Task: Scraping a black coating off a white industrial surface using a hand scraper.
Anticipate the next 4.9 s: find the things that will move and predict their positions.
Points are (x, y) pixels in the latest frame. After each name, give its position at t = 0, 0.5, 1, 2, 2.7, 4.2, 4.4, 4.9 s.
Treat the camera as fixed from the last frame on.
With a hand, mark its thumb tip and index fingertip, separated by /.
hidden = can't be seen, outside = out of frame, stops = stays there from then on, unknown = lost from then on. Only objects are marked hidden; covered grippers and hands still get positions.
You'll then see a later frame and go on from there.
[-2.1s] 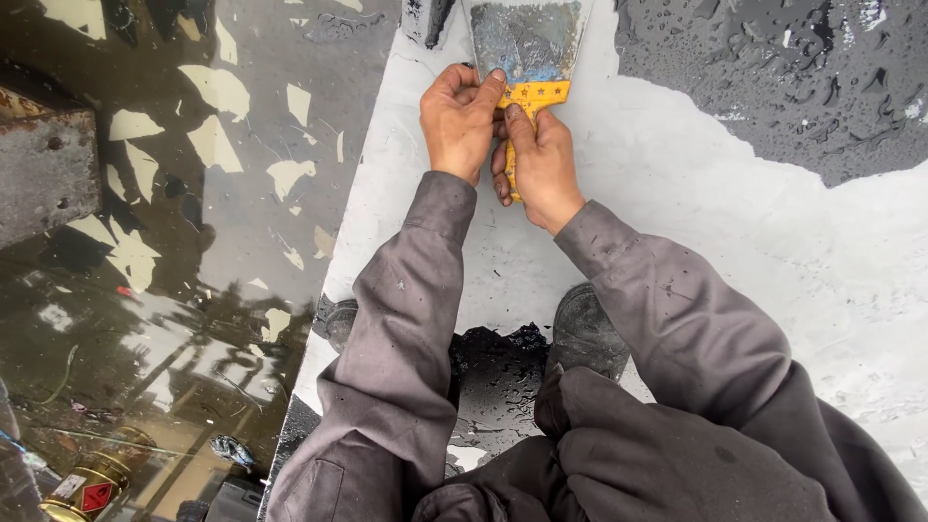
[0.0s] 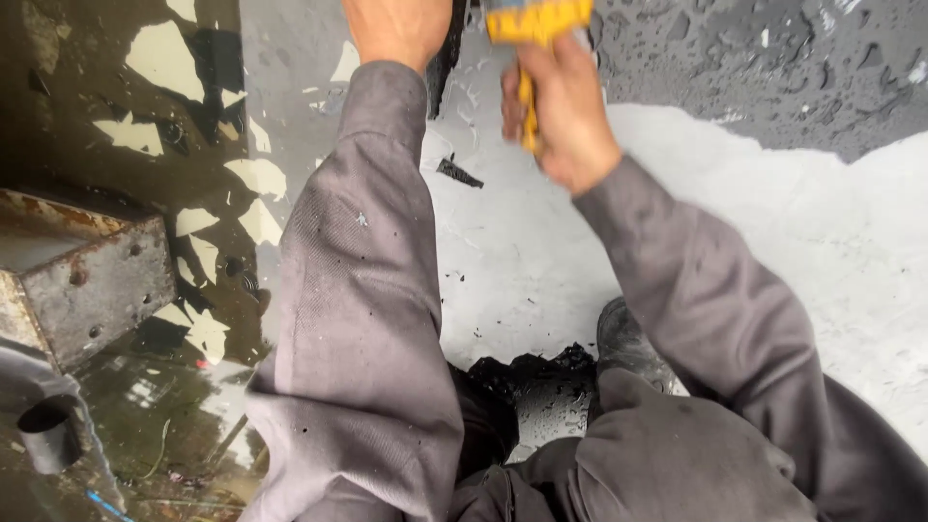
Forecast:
yellow-handled metal scraper: (536, 20) (587, 167) (654, 100) (774, 246) (776, 170) (769, 165) (715, 195) (751, 131)
right hand: (528, 60)/(524, 59) (580, 186)/(562, 199) (658, 124)/(632, 146) (786, 261)/(753, 274) (775, 178)/(744, 203) (767, 178)/(732, 189) (710, 211)/(686, 221) (745, 136)/(714, 153)

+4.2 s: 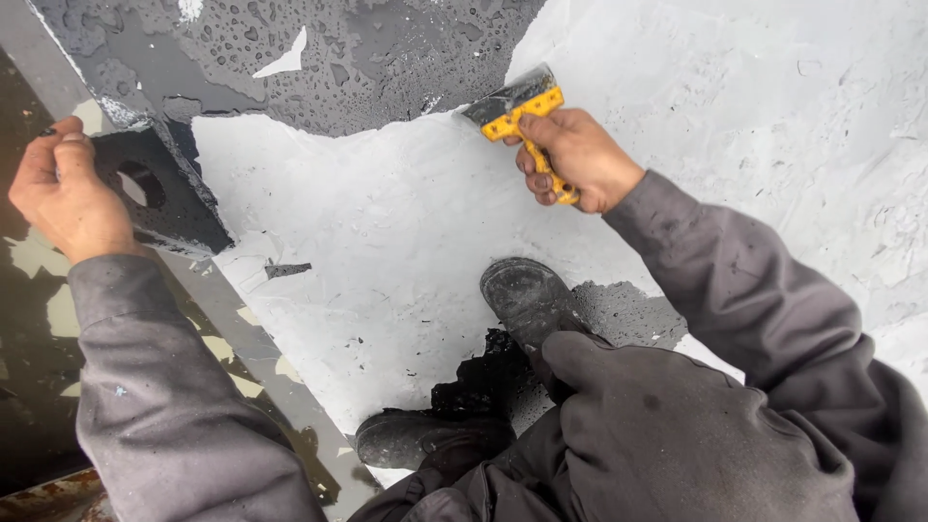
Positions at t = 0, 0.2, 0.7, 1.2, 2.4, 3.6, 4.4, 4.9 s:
yellow-handled metal scraper: (522, 113) (520, 155) (484, 98) (478, 118) (491, 133) (514, 206) (473, 167) (320, 86)
left hand: (73, 144)/(81, 133) (81, 137)/(92, 127) (64, 135)/(76, 124) (61, 132)/(73, 121) (53, 148)/(70, 136) (74, 137)/(91, 132) (65, 133)/(77, 125) (64, 133)/(78, 125)
right hand: (526, 124)/(512, 148) (525, 171)/(516, 190) (483, 104)/(473, 131) (475, 145)/(471, 172) (486, 157)/(479, 179) (524, 208)/(523, 239) (478, 176)/(491, 206) (341, 109)/(372, 135)

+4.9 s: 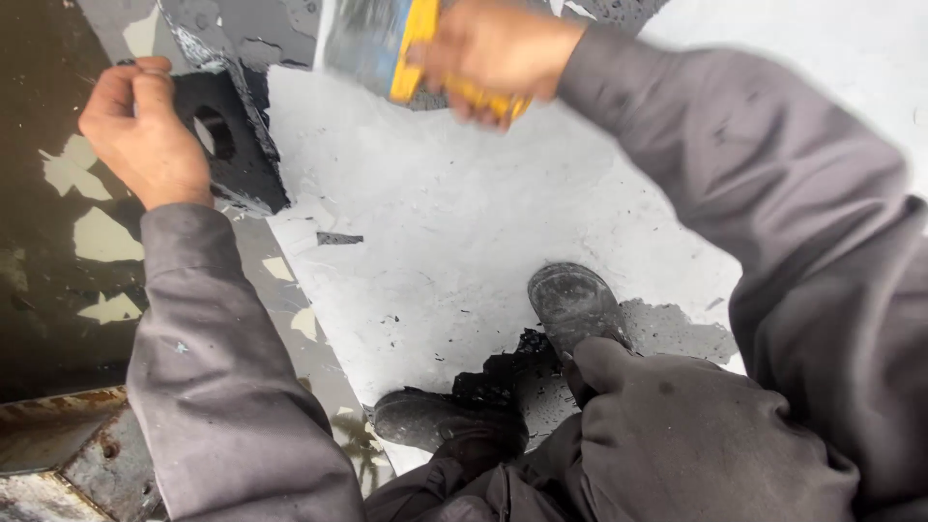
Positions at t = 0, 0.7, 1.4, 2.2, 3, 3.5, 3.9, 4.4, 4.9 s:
yellow-handled metal scraper: (403, 46) (523, 143) (478, 55) outside (517, 82) (526, 91) (521, 90) outside (362, 181)
left hand: (142, 72)/(157, 66) (126, 71)/(143, 67) (105, 38)/(119, 43) (74, 1)/(86, 15) (84, 73)/(82, 77) (107, 64)/(93, 72) (163, 97)/(85, 60) (49, 163)/(18, 135) (287, 200)/(164, 111)
right hand: (422, 71)/(444, 104) (527, 167)/(520, 182) (480, 85)/(473, 103) outside (534, 144)/(546, 123) (541, 146)/(536, 140) (534, 141)/(528, 136) (504, 40)/(504, 9) (429, 200)/(414, 197)

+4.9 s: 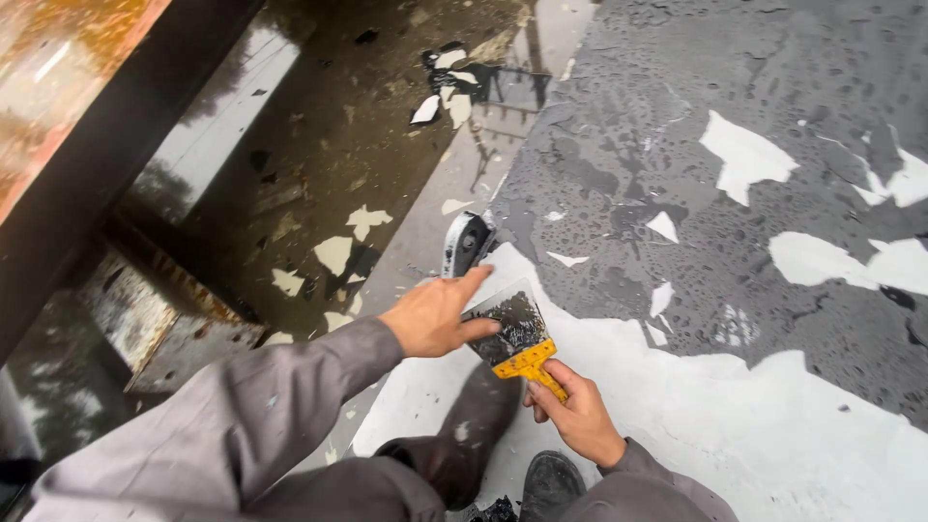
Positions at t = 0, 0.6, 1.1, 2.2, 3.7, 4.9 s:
yellow-handled metal scraper: (519, 348) (578, 404) (561, 429) (626, 479) (682, 451) (626, 442)
left hand: (493, 326)/(489, 268) (595, 362)/(602, 330) (593, 363)/(593, 357) (595, 412)/(598, 399) (675, 438)/(672, 457) (608, 405)/(609, 413)
right hand: (536, 387)/(530, 380) (588, 451)/(580, 451) (577, 474)/(570, 471) (615, 510)/(607, 506) (674, 458)/(654, 470) (615, 452)/(602, 460)

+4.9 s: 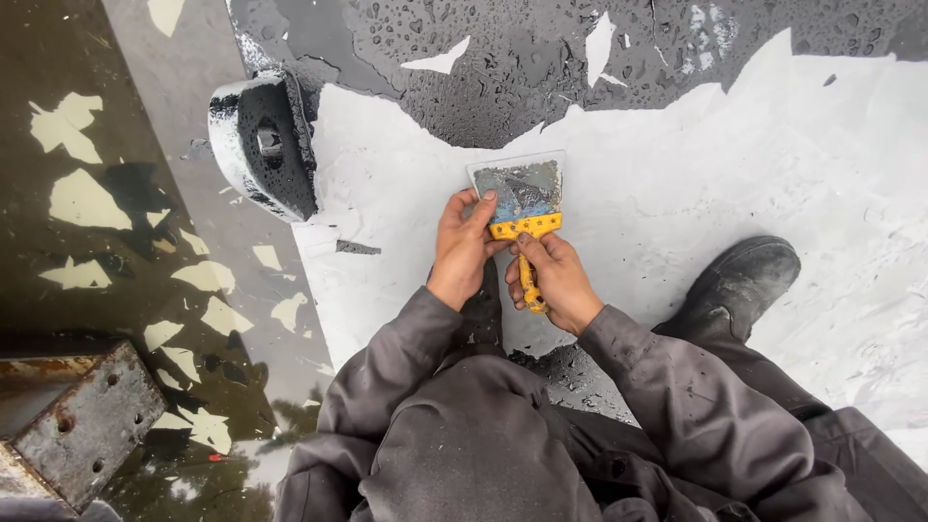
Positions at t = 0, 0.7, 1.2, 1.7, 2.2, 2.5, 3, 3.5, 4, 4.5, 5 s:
yellow-handled metal scraper: (523, 216) (515, 97) (523, 249) (488, 236) (469, 179) (442, 154) (399, 133) (425, 125) (486, 183) (405, 160) (389, 154)
peeled strip of black coating: hidden hidden hidden hidden hidden (386, 115) (356, 124) (363, 126) (370, 127) hidden hidden
left hand: (484, 194)/(488, 196) (471, 82)/(479, 97) (497, 216)/(510, 215) (453, 205)/(470, 208) (422, 152)/(445, 160) (386, 140)/(404, 135) (332, 250)/(337, 241) (356, 204)/(398, 200) (377, 141)/(393, 151) (280, 237)/(294, 216) (335, 224)/(322, 214)
right hand: (522, 238)/(514, 252) (509, 137)/(507, 160) (525, 260)/(511, 269) (482, 247)/(464, 261) (453, 188)/(444, 206) (434, 164)/(427, 190) (390, 156)/(397, 181) (425, 150)/(426, 174) (490, 196)/(483, 207) (412, 180)/(413, 195) (389, 175)/(400, 206)

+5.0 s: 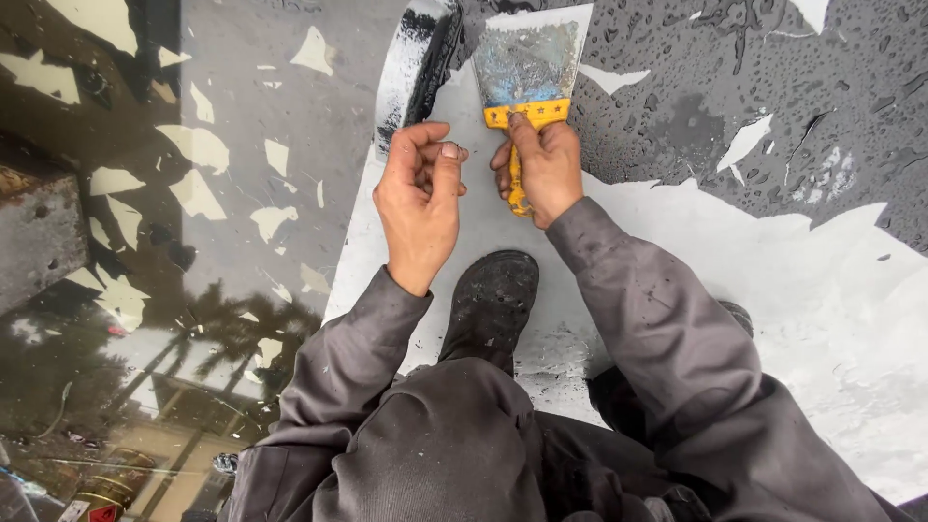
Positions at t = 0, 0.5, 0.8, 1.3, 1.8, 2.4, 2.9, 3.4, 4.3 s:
yellow-handled metal scraper: (528, 101) (502, 74) (592, 36) (539, 132) (552, 108) (519, 110) (539, 90) (544, 81) (551, 79)
left hand: (455, 154)/(443, 132) (450, 165)/(435, 132) (417, 168)/(404, 142) (424, 39)/(405, 7) (419, 41)/(416, 13) (408, 35)/(411, 11) (403, 42)/(404, 16) (408, 34)/(411, 7) (411, 40)/(417, 11)
right hand: (513, 123)/(502, 161) (495, 83)/(470, 103) (590, 44)/(565, 70) (529, 150)/(521, 189) (538, 126)/(526, 149) (513, 112)/(495, 143) (533, 109)/(523, 131) (536, 95)/(529, 124) (539, 93)/(537, 121)

